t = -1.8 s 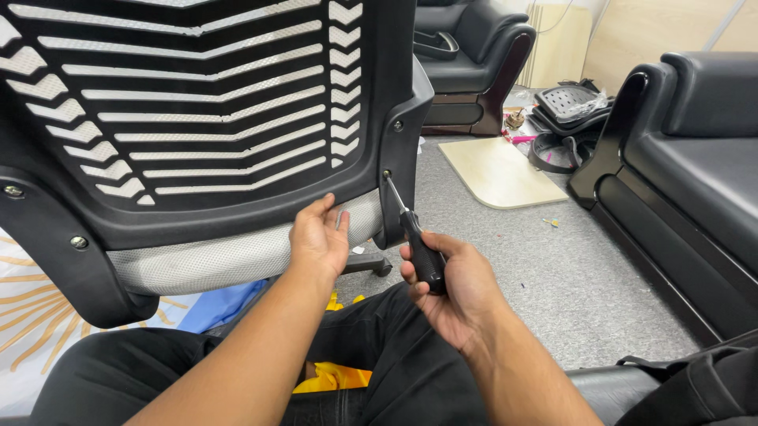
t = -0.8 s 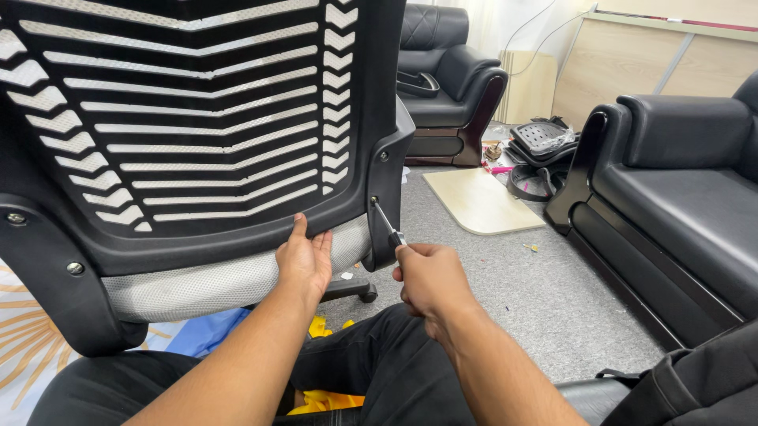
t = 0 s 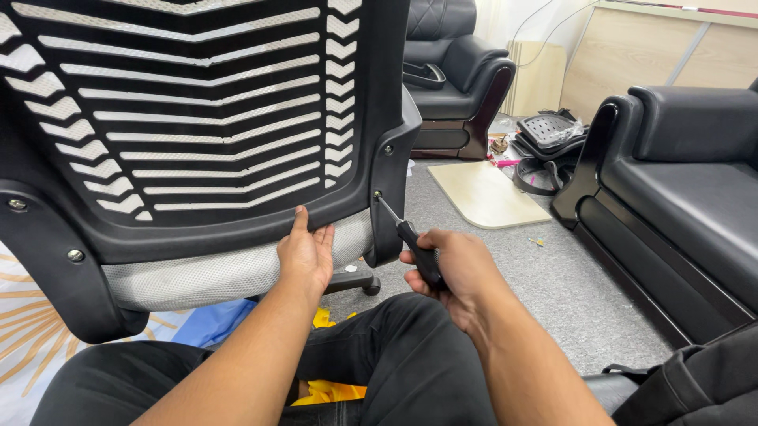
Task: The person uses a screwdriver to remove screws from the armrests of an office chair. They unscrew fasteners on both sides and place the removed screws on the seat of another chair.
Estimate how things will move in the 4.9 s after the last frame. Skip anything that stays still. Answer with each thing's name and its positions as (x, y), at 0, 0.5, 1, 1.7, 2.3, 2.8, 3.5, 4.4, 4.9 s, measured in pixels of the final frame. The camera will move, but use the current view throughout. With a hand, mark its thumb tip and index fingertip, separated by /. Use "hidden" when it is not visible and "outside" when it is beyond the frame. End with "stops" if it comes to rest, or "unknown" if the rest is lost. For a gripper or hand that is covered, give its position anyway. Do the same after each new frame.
black-handled screwdriver: (413, 243) (397, 243) (397, 236) (399, 248) (391, 238) (400, 247) (395, 250) (387, 253) (379, 257)
right hand: (427, 237)/(414, 243) (404, 236)/(394, 242) (397, 246)/(401, 254) (402, 235)/(396, 248) (396, 253)/(394, 273) (409, 237)/(398, 248) (390, 238)/(386, 252) (376, 229)/(370, 248) (380, 238)/(358, 248)

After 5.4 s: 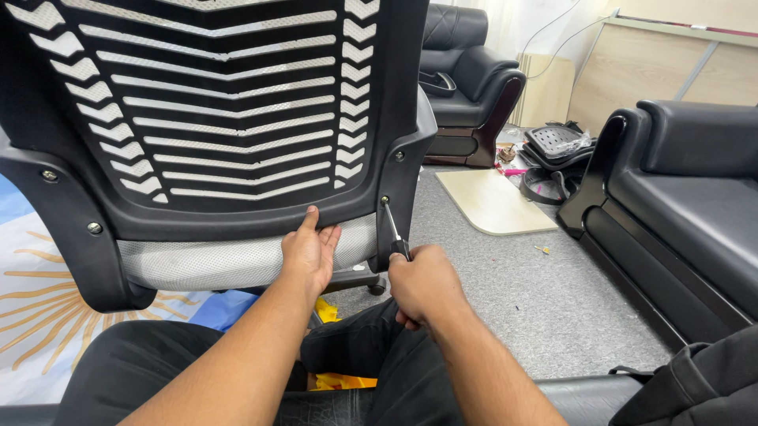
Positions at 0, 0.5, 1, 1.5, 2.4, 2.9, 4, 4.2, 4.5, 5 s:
black-handled screwdriver: (399, 246) (403, 256) (411, 256) (402, 260) (342, 285) (238, 302) (111, 323) (114, 326) (109, 316) (129, 313)
black and white mesh office chair: (238, 166) (238, 163) (238, 162) (234, 161) (221, 178) (200, 179) (196, 185) (196, 185) (196, 185) (210, 176)
left hand: (313, 208)/(320, 220) (311, 208)/(319, 216) (311, 208)/(319, 216) (305, 210)/(316, 216) (277, 215)/(292, 219) (239, 215)/(270, 236) (111, 353)/(77, 285) (82, 376)/(41, 312) (73, 364)/(48, 315) (91, 365)/(71, 318)
right hand: (395, 257)/(395, 278) (409, 243)/(388, 254) (416, 242)/(390, 249) (394, 233)/(384, 248) (328, 240)/(331, 264) (264, 258)/(246, 271) (154, 273)/(143, 305) (153, 275)/(143, 305) (256, 250)/(259, 301) (276, 214)/(322, 192)

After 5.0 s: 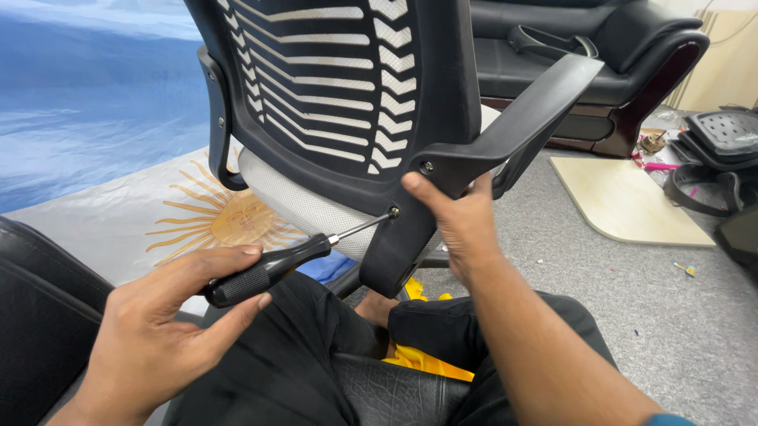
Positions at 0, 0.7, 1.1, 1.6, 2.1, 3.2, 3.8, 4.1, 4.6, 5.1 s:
black-handled screwdriver: (288, 259) (267, 276) (237, 249) (238, 244) (235, 246) (232, 241) (230, 238) (230, 245) (235, 252) (235, 260)
left hand: (258, 300)/(246, 255) (241, 324)/(240, 283) (203, 285)/(187, 234) (177, 230)/(191, 255) (176, 263)/(165, 246) (170, 237)/(168, 228) (182, 250)/(176, 231) (185, 254)/(181, 237) (170, 231)/(189, 273) (218, 292)/(222, 245)
right hand: (413, 182)/(456, 163) (397, 183)/(406, 194) (375, 188)/(388, 199) (368, 196)/(383, 197) stops

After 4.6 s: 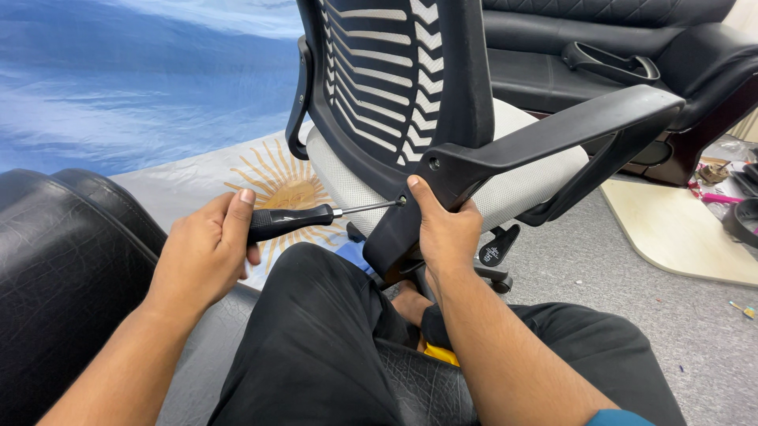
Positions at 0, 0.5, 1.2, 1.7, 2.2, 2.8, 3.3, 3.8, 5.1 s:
black-handled screwdriver: (297, 219) (298, 224) (301, 230) (302, 234) (301, 227) (306, 233) (305, 232) (300, 228) (300, 221)
left hand: (251, 193)/(258, 233) (283, 250)/(289, 210) (296, 240)/(290, 240) (285, 224)/(272, 267) (289, 243)/(283, 216) (298, 255)/(292, 228) (296, 234)/(290, 250) (290, 248)/(277, 231) (269, 222)/(272, 217)

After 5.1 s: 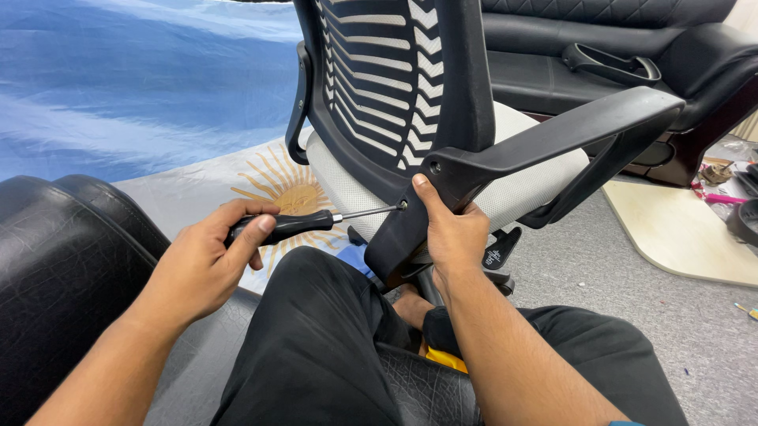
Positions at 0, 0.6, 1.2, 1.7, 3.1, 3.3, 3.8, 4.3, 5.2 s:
black-handled screwdriver: (301, 222) (297, 223) (296, 226) (302, 232) (303, 236) (303, 234) (292, 223) (317, 206) (328, 205)
left hand: (270, 224)/(272, 218) (281, 235)/(258, 233) (282, 247)/(258, 222) (270, 221)/(267, 225) (286, 244)/(278, 252) (280, 240)/(284, 233) (261, 226)/(272, 223) (288, 210)/(300, 207) (309, 224)/(306, 204)
right hand: (419, 182)/(428, 199) (419, 179)/(428, 196) (416, 179)/(425, 196) (417, 180)/(423, 197) (418, 182)/(428, 199) (417, 182)/(425, 197) (433, 171)/(433, 195) (461, 169)/(485, 170) (456, 169)/(468, 164)

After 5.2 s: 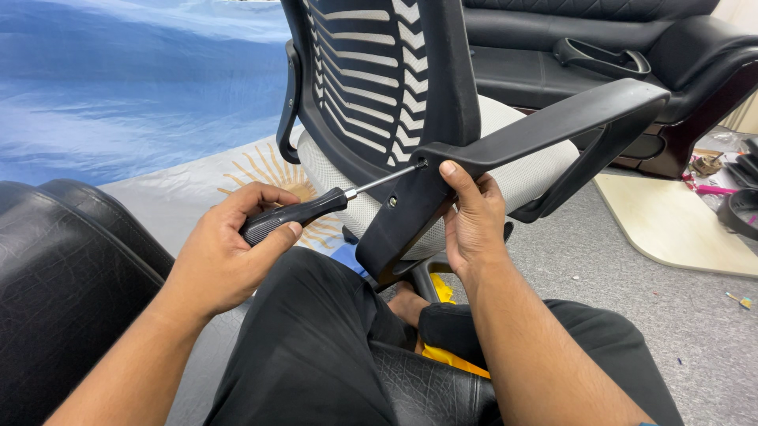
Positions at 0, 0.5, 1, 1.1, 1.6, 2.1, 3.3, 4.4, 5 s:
black-handled screwdriver: (317, 207) (316, 208) (314, 206) (314, 205) (306, 195) (303, 200) (343, 190) (404, 228) (406, 241)
black and white mesh office chair: (388, 131) (388, 132) (388, 131) (388, 132) (388, 131) (391, 132) (427, 132) (409, 139) (443, 140)
left hand: (298, 226)/(295, 207) (295, 229)/(293, 206) (295, 231)/(293, 204) (295, 230)/(294, 201) (292, 219)/(289, 181) (288, 226)/(283, 189) (322, 207)/(321, 194) (290, 192)/(278, 191) (335, 223)/(321, 223)
right hand: (445, 168)/(457, 163) (446, 167)/(456, 163) (445, 168)/(455, 165) (445, 168)/(455, 164) (446, 165)/(456, 164) (456, 162)/(462, 160) (417, 175)/(403, 204) (416, 213)/(385, 216) (405, 232)/(397, 249)

